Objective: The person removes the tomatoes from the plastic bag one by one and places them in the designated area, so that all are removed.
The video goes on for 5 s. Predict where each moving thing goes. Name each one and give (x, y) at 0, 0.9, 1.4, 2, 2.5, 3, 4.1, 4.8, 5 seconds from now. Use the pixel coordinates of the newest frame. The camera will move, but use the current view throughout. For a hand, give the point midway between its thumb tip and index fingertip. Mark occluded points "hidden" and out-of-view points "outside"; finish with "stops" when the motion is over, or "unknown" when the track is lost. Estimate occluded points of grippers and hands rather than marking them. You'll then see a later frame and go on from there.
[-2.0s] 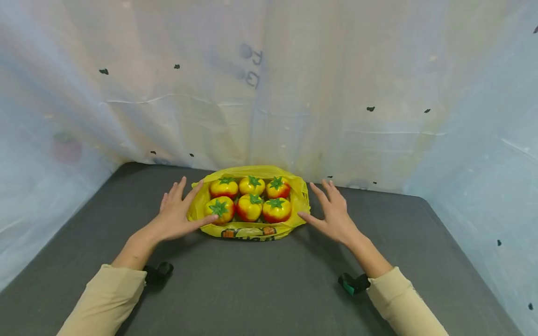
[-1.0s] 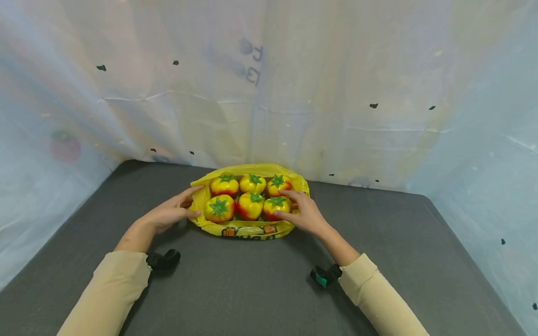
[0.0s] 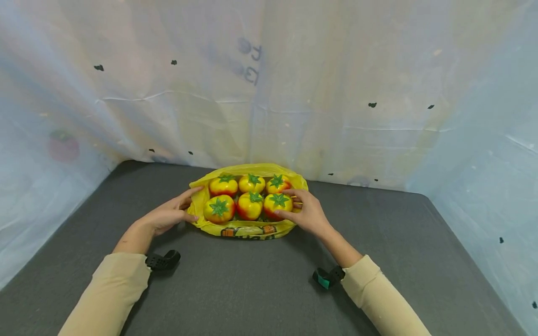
yellow-red tomato: (277, 206) (298, 187) (312, 180) (326, 186) stops
right hand: (276, 204) (298, 186) (312, 179) (326, 183) (326, 187) (305, 174) (272, 183) stops

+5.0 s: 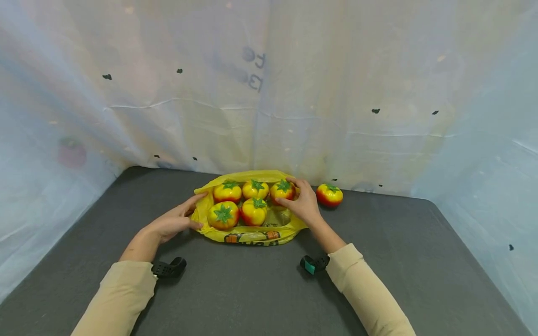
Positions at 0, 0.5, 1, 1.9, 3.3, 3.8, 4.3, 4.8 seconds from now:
yellow-red tomato: (282, 191) (289, 189) (303, 186) (330, 184) (358, 190) (360, 196) (362, 198) (363, 200)
right hand: (278, 189) (285, 187) (299, 184) (326, 181) (356, 186) (359, 192) (362, 193) (353, 182)

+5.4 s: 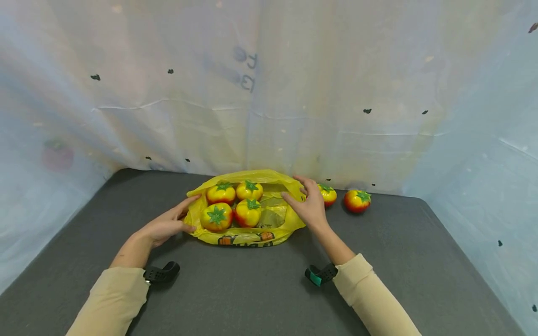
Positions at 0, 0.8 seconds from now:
right hand: (285, 185) (249, 203)

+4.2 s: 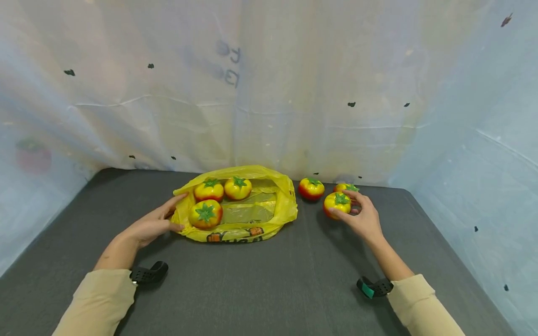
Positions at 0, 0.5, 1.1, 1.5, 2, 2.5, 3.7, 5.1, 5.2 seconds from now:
yellow-red tomato: (337, 205) (349, 212) (367, 212) (373, 207) (376, 200) (374, 195) stops
right hand: (335, 201) (347, 207) (365, 207) (372, 202) (377, 195) (376, 190) (377, 186) (322, 184) (317, 184)

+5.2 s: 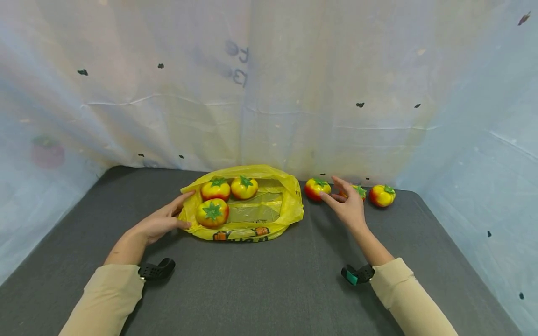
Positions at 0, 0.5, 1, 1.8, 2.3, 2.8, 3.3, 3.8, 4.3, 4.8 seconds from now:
yellow-red tomato: (244, 188) (244, 188) (244, 188) (244, 188) (244, 187) (247, 189) (258, 193) (270, 196) (291, 197) (308, 202)
right hand: (323, 185) (301, 184) (276, 182) (247, 184) (240, 182) (242, 185) (252, 190) (266, 193) (287, 194) (304, 199)

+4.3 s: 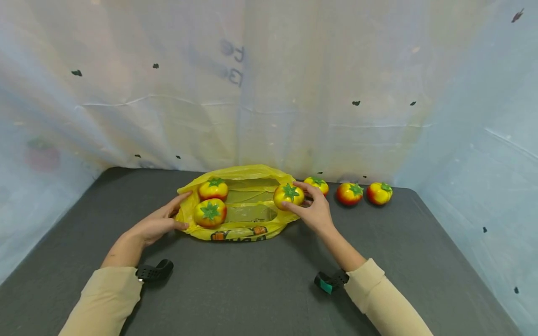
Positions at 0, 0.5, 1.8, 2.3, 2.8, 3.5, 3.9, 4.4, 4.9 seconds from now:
yellow-red tomato: (288, 196) (305, 201) (318, 212) stops
right hand: (285, 193) (301, 198) (318, 210) (320, 201) (314, 188) (277, 187) (259, 190) (224, 200) (208, 207)

